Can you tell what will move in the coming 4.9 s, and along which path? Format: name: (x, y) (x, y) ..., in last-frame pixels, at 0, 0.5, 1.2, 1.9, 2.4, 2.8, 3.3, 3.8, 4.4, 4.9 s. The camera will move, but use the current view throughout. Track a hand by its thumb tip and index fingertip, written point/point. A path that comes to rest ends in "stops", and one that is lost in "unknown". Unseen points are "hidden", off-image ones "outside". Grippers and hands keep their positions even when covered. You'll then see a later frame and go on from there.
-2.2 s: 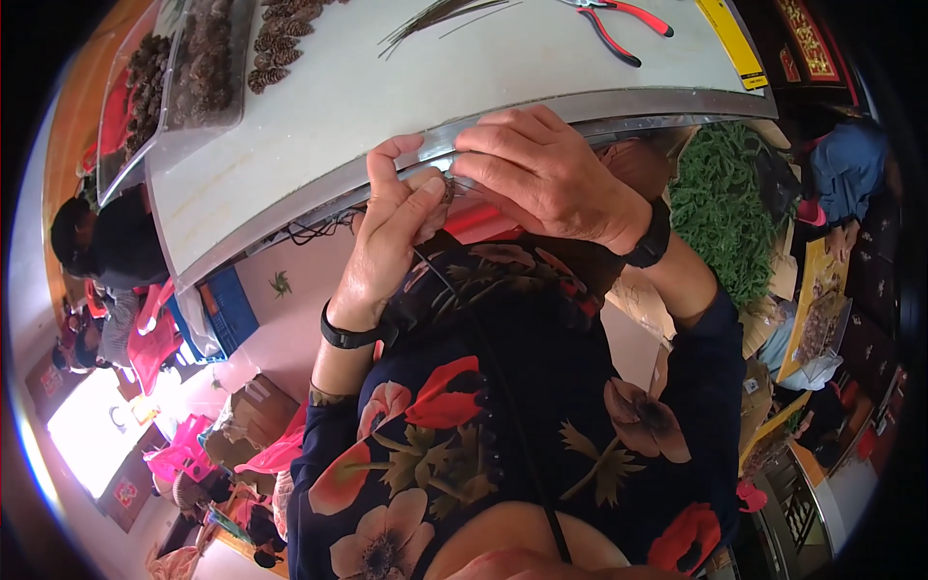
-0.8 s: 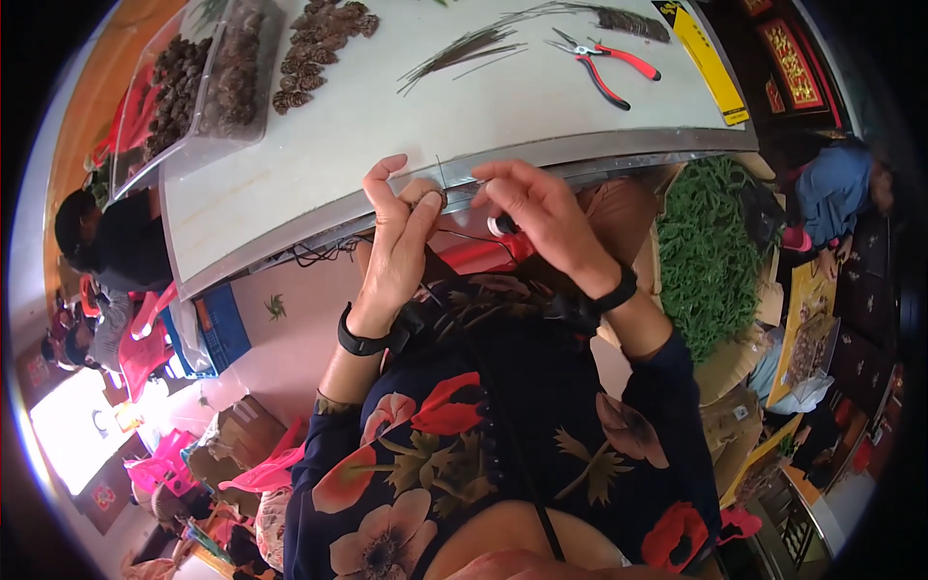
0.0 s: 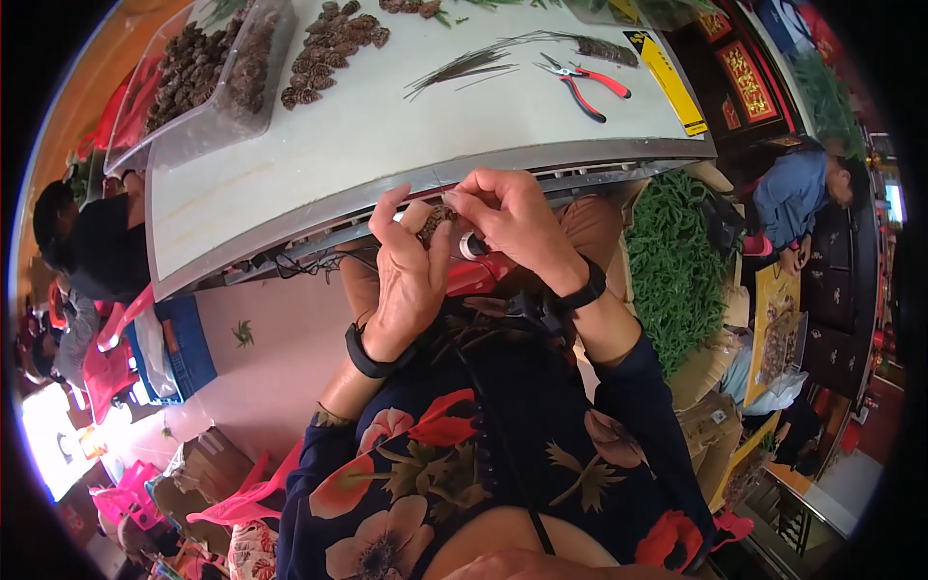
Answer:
small brown pine cone with wire: (432, 222) (410, 263) (424, 235) (507, 135) (513, 144) (527, 144) (442, 27) (451, 26) (444, 32) (451, 25)
green artificial pine sprig: hidden hidden hidden hidden hidden outside (395, 12) (419, 14) (417, 18) (410, 9)
left hand: (441, 226)/(407, 189) (420, 260)/(386, 222) (441, 253)/(389, 215) (470, 56)/(456, 39) outside outside (358, 7)/(363, 3) (392, 17)/(399, 18) (400, 35)/(401, 26) (389, 31)/(392, 20)
right hand: (456, 200)/(458, 206) (435, 237)/(426, 236) (432, 205)/(424, 206) (520, 118)/(508, 122) (524, 132)/(516, 134) (542, 124)/(530, 126) (450, 3)/(434, 13) (459, 8)/(448, 14) (451, 15)/(440, 21) (463, 7)/(452, 13)

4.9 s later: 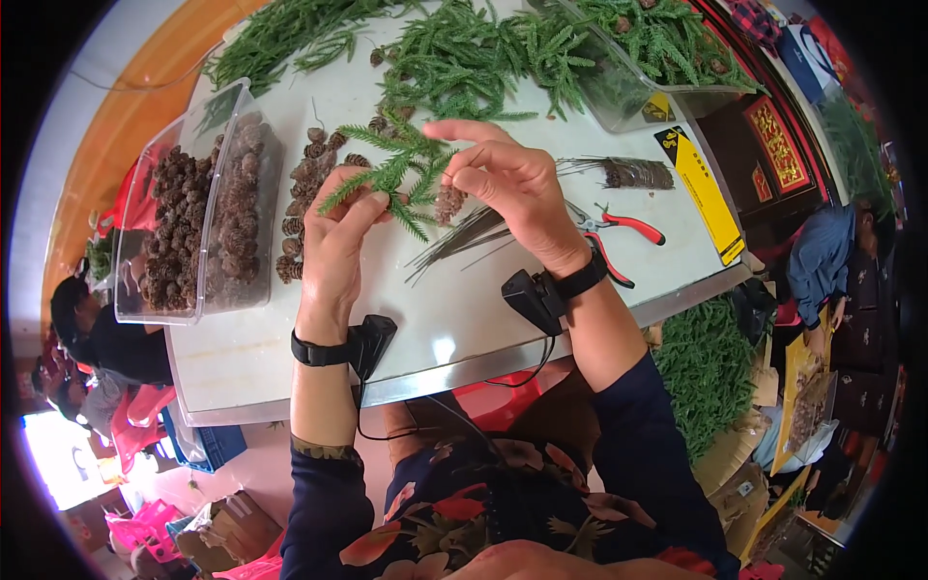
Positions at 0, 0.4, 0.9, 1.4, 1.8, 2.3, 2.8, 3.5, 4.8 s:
small brown pine cone with wire: (448, 202) (443, 200) (451, 195) (475, 171) (443, 210) (441, 230) (432, 220) hidden (409, 210)
green artificial pine sprig: (397, 171) (401, 180) (401, 186) (405, 182) (409, 174) (415, 210) (414, 180) (423, 178) (415, 176)
left hand: (378, 197)/(381, 178) (385, 203)/(392, 174) (377, 191)/(385, 179) (365, 184)/(373, 175) (366, 179)/(363, 158) (391, 204)/(402, 189) (393, 197)/(395, 181) (407, 196)/(413, 190) (393, 198)/(396, 204)
right hand: (460, 172)/(448, 179) (450, 179)/(442, 182) (459, 167)/(446, 179) (485, 141)/(466, 155) (444, 191)/(441, 195) (439, 211)/(446, 211) (440, 197)/(447, 194) (438, 196)/(445, 192) (412, 221)/(416, 196)

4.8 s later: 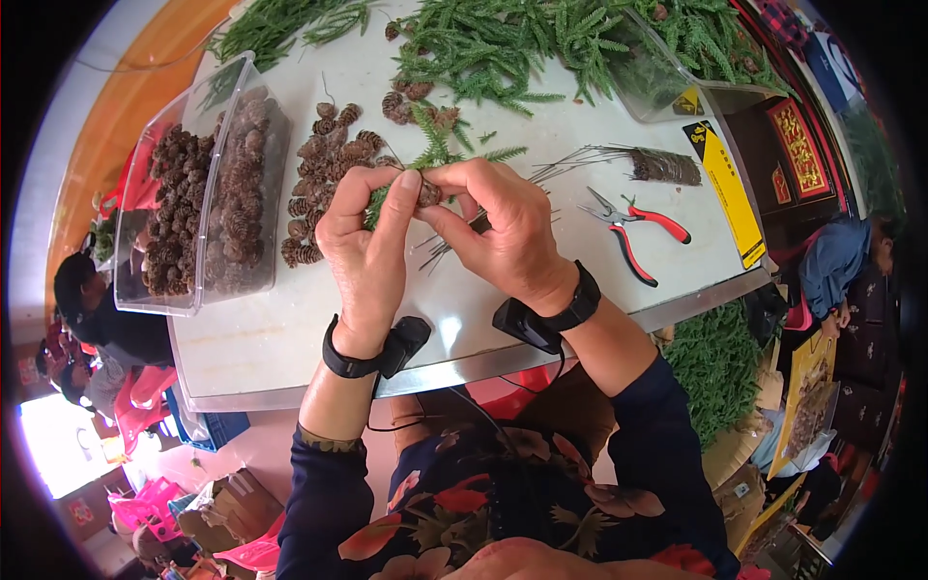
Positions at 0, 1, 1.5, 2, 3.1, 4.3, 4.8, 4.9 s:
small brown pine cone with wire: (426, 193) (461, 214) (478, 224) (478, 224) (497, 279) (492, 279) (503, 263) (498, 260)
green artificial pine sprig: (434, 157) (466, 211) (478, 241) (492, 238) (511, 308) (505, 309) (523, 290) (518, 291)
red and black needle-nose pliers: (626, 222) (626, 222) (626, 222) (626, 222) (611, 221) (552, 214) (563, 180) (566, 186)
left hand: (409, 180)/(412, 186) (456, 191)/(454, 178) (469, 196)/(478, 196) (477, 196)/(483, 198) (508, 251)/(507, 258) (505, 255)/(511, 256) (513, 239)/(519, 243) (508, 234)/(515, 240)
right hand: (429, 205)/(435, 179) (461, 187)/(456, 170) (472, 196)/(478, 184) (522, 221)/(532, 179) (584, 249)/(595, 223) (526, 247)/(520, 226) (529, 213)/(531, 208) (532, 212)/(536, 210)

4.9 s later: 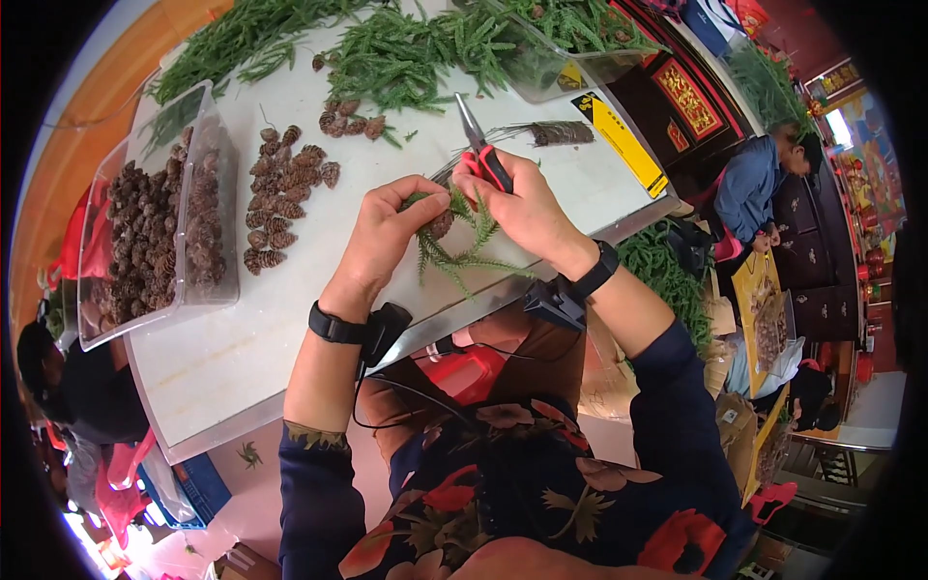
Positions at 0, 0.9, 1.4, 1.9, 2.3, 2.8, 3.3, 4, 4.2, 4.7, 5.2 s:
small brown pine cone with wire: (439, 223) hidden hidden (435, 214) (430, 230) (420, 234) (411, 237) (416, 202) (406, 207) (411, 203) hidden
green artificial pine sprig: (461, 246) (414, 282) (428, 223) (446, 237) (451, 253) (389, 268) (417, 267) (423, 222) (425, 221) (435, 216) (440, 214)
red and black needle-nose pliers: (483, 154) (481, 202) (454, 192) (468, 166) (491, 183) (467, 193) (476, 183) (460, 181) (476, 172) (568, 89) hidden
left hand: (444, 198)/(450, 205) (422, 218)/(437, 217) (419, 181)/(419, 181) (435, 191)/(438, 193) (427, 191)/(440, 193) (406, 210)/(421, 224) (427, 201)/(434, 208) (403, 173)/(407, 175) (402, 173)/(407, 172) (415, 171)/(421, 175) (419, 169)/(423, 176)
right hand: (460, 179)/(462, 179) (483, 211)/(468, 191) (465, 197)/(463, 176) (464, 186)/(467, 166) (496, 198)/(487, 176) (480, 207)/(452, 187) (493, 195)/(470, 176) (470, 200)/(473, 187) (482, 185)/(485, 168) (555, 96)/(552, 92) (736, 567)/outside

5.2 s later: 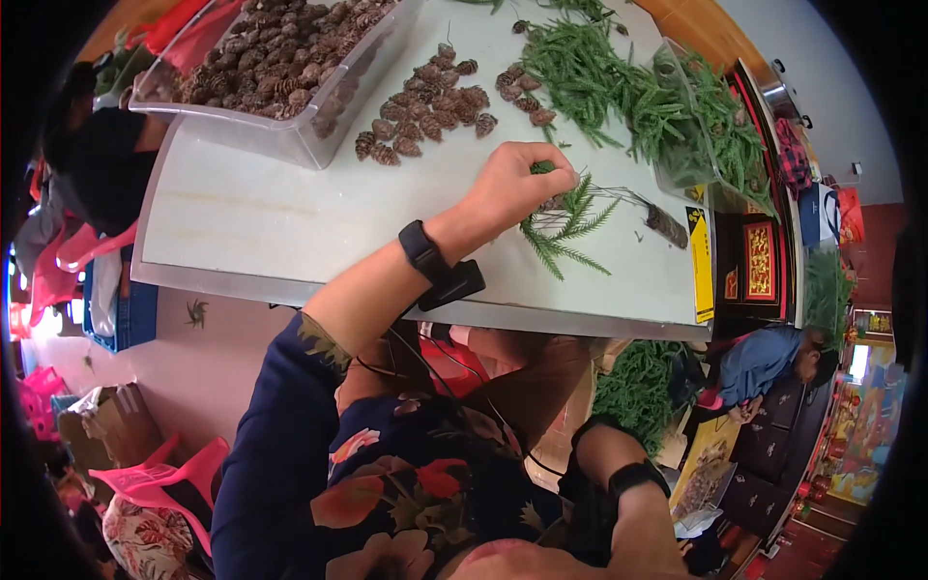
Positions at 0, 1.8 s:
right hand: outside (665, 339)/(658, 345)

